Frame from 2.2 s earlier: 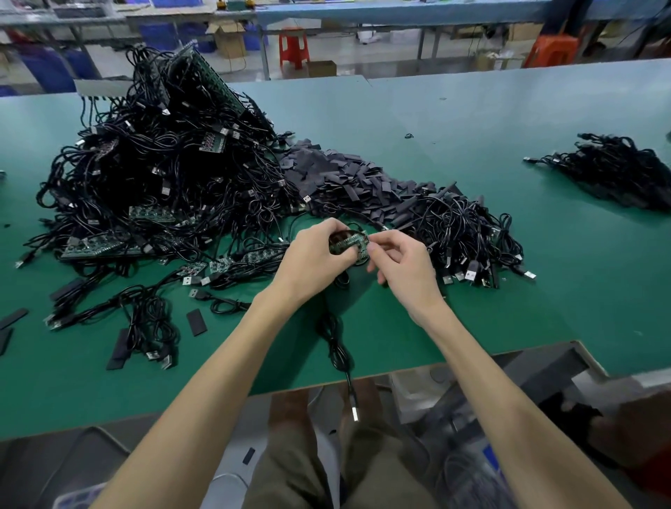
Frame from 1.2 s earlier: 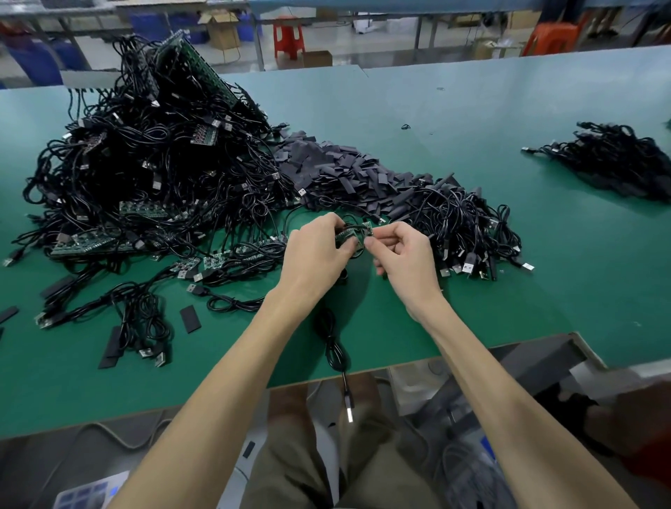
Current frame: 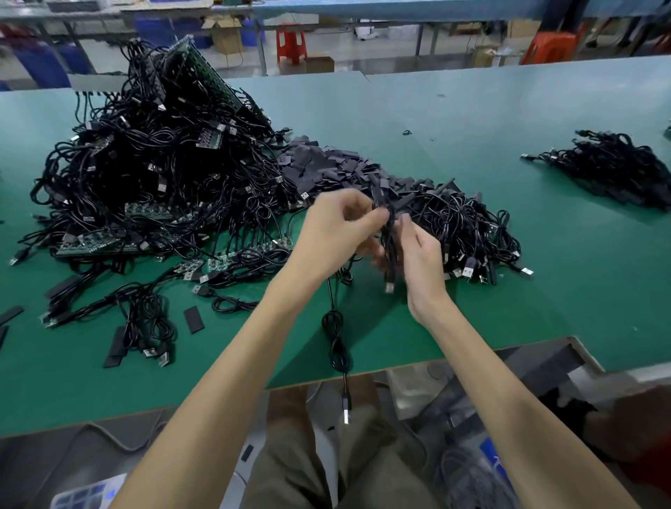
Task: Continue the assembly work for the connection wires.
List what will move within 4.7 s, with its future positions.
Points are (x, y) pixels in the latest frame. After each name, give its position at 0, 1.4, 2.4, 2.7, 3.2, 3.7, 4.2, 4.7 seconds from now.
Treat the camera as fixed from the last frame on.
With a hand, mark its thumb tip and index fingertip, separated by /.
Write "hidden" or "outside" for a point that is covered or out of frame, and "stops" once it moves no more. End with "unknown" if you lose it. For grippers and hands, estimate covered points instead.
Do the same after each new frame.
bundled black USB cable with small board: (390, 247) (392, 276) (392, 278) (392, 278) (391, 277) (394, 281) (394, 284) (393, 293)
flat black sleeve casing: hidden hidden hidden hidden (365, 225) (368, 228) (335, 215) (345, 218)
left hand: (382, 213)/(375, 224) (347, 216)/(352, 194) (352, 222)/(354, 206) (353, 219)/(353, 205) (369, 236)/(354, 227) (374, 240)/(378, 229) (343, 219)/(348, 220) (355, 226)/(358, 222)
right hand: (402, 215)/(378, 232) (394, 233)/(384, 233) (388, 233)/(380, 235) (388, 232)/(381, 234) (393, 236)/(382, 233) (380, 233)/(376, 243) (380, 237)/(372, 250) (374, 230)/(364, 248)

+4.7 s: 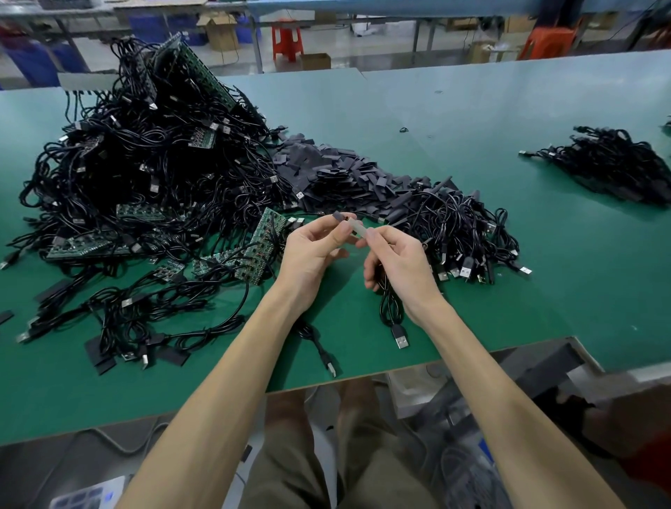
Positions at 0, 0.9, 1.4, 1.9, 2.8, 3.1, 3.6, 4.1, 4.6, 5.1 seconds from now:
bundled black USB cable with small board: (389, 294) (393, 299) (394, 302) (393, 304) (396, 304) (400, 305) (400, 304) (398, 304) (396, 307) (388, 301)
flat black sleeve casing: (340, 217) (336, 216) (338, 220) (340, 222) (340, 224) (343, 225) (347, 226) (352, 233) stops
left hand: (350, 225)/(353, 221) (342, 223)/(348, 221) (347, 225)/(347, 212) (340, 222)/(344, 219) (337, 219)/(340, 217) (342, 225)/(343, 220) (347, 227)/(344, 220) (354, 233)/(353, 228) (359, 233)/(354, 239) (345, 223)/(348, 237)
right hand: (369, 230)/(360, 248) (371, 236)/(368, 254) (372, 236)/(370, 254) (373, 236)/(369, 255) (375, 237)/(375, 256) (378, 239)/(381, 258) (380, 235)/(381, 257) (370, 234)/(367, 259) (367, 235)/(363, 265) (361, 239)/(350, 259)

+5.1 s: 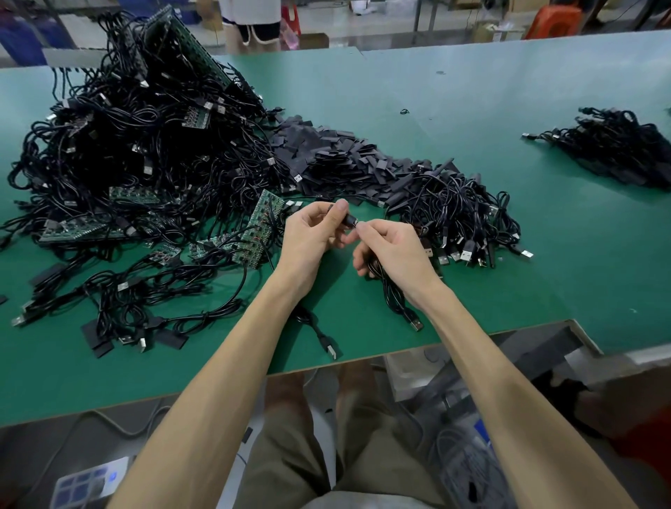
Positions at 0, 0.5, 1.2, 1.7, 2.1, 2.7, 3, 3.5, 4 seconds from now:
left hand: (345, 206)/(347, 220) (347, 203)/(364, 210) (352, 211)/(361, 217) (358, 210)/(365, 218) (357, 214)/(364, 216) (358, 217)/(357, 211) (355, 209)/(360, 199) (357, 214)/(362, 213) (343, 201)/(348, 216)
right hand: (361, 223)/(349, 243) (365, 225)/(360, 250) (364, 224)/(363, 252) (364, 223)/(362, 251) (365, 223)/(364, 252) (356, 228)/(347, 239) (352, 235)/(346, 244) (358, 235)/(353, 249) (354, 237)/(345, 253)

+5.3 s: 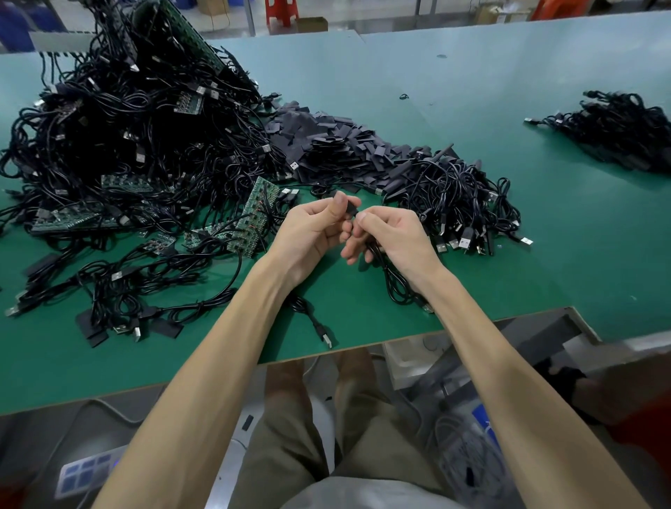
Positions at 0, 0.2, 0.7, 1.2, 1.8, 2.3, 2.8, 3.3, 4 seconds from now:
bundled black USB cable with small board: (393, 278) (393, 279) (394, 278) (396, 277) (393, 275) (392, 275) (391, 275) (387, 272) (388, 245)
flat black sleeve casing: (350, 210) (352, 210) (352, 208) (348, 205) (343, 200) (342, 198) (345, 209) (340, 202) (373, 205)
left hand: (346, 197)/(360, 210) (348, 198)/(360, 211) (348, 196)/(361, 212) (349, 201)/(361, 212) (351, 203)/(357, 213) (354, 205)/(354, 219) (349, 200)/(352, 188) (340, 196)/(340, 186) (372, 214)/(370, 212)
right hand: (359, 220)/(353, 240) (359, 221)/(353, 243) (360, 222)/(353, 242) (359, 219)/(353, 238) (356, 215)/(350, 236) (355, 214)/(351, 237) (352, 218)/(348, 239) (350, 217)/(343, 234) (375, 197)/(374, 202)

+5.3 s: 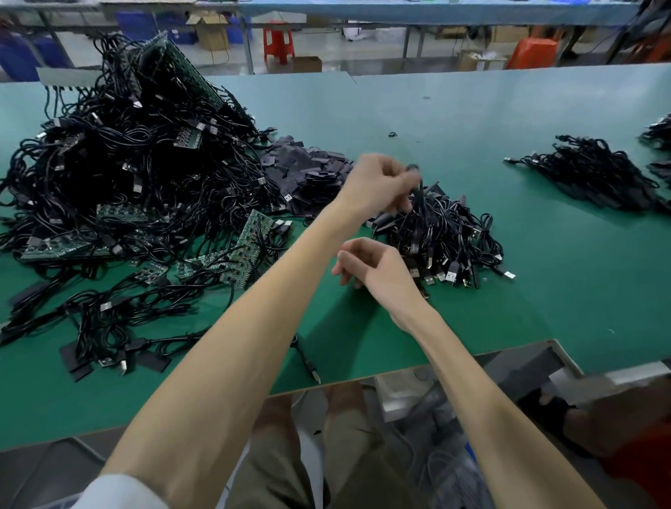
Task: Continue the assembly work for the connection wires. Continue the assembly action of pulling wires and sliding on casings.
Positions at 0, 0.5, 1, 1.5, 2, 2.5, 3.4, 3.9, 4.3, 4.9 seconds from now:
green circuit board strip with attached cables: (247, 249) (247, 249) (247, 249) (255, 244) (249, 255) (231, 256) (212, 267) (243, 260) (259, 258) (278, 245)
bundled black USB cable with small board: (411, 220) (406, 246) hidden hidden hidden hidden hidden hidden hidden hidden
bundled black USB cable with small board: hidden hidden hidden (351, 252) (362, 247) (384, 237) (393, 233) (387, 226) (374, 223) (327, 239)
left hand: (413, 180)/(407, 191) (386, 215)/(392, 214) (323, 224)/(322, 212) (336, 224)/(346, 219) (349, 258)/(337, 245) (301, 241)/(303, 225) (267, 236)/(272, 234) (285, 248)/(259, 223) (294, 258)/(270, 240) (297, 255)/(276, 233)
right hand: (341, 254)/(337, 258) (352, 269)/(344, 272) (346, 258)/(337, 257) (361, 229)/(350, 230) (371, 229)/(359, 234) (396, 222)/(376, 218) (408, 222)/(383, 218) (403, 220)/(385, 210) (368, 233)/(381, 210) (300, 247)/(315, 229)

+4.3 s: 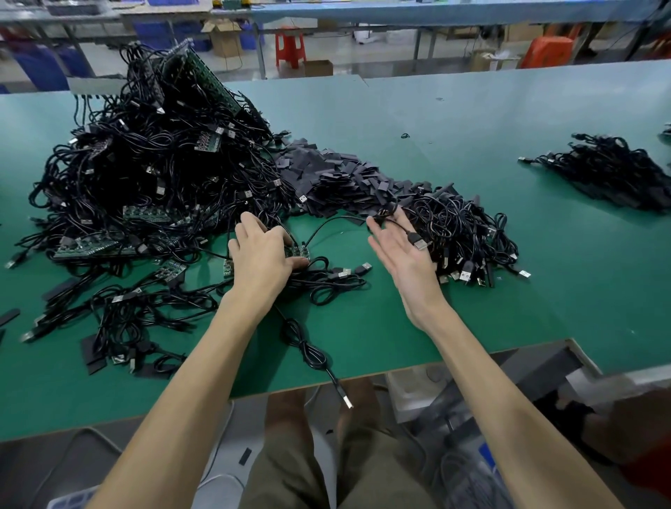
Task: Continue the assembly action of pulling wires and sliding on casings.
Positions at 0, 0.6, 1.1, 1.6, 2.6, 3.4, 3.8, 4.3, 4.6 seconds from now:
green circuit board strip with attached cables: (275, 257) (293, 244) (291, 244) (296, 242) (294, 247) (295, 246) (297, 245) (299, 244) (286, 248)
bundled black USB cable with small board: (388, 222) (342, 238) (335, 246) (332, 249) (330, 252) (328, 252) (330, 251) (329, 252) (337, 249)
left hand: (308, 257)/(286, 240) (312, 253)/(291, 232) (315, 252)/(285, 221) (312, 250)/(297, 229) (310, 250)/(300, 235) (308, 249)/(298, 234) (311, 246)/(297, 234) (311, 244)/(294, 233) (303, 243)/(281, 236)
right hand: (382, 232)/(394, 209) (315, 246)/(329, 229) (312, 240)/(319, 244) (315, 241)/(320, 244) (315, 243)/(318, 246) (318, 245)/(323, 248) (321, 246)/(324, 247) (324, 246)/(327, 246) (328, 236)/(331, 241)

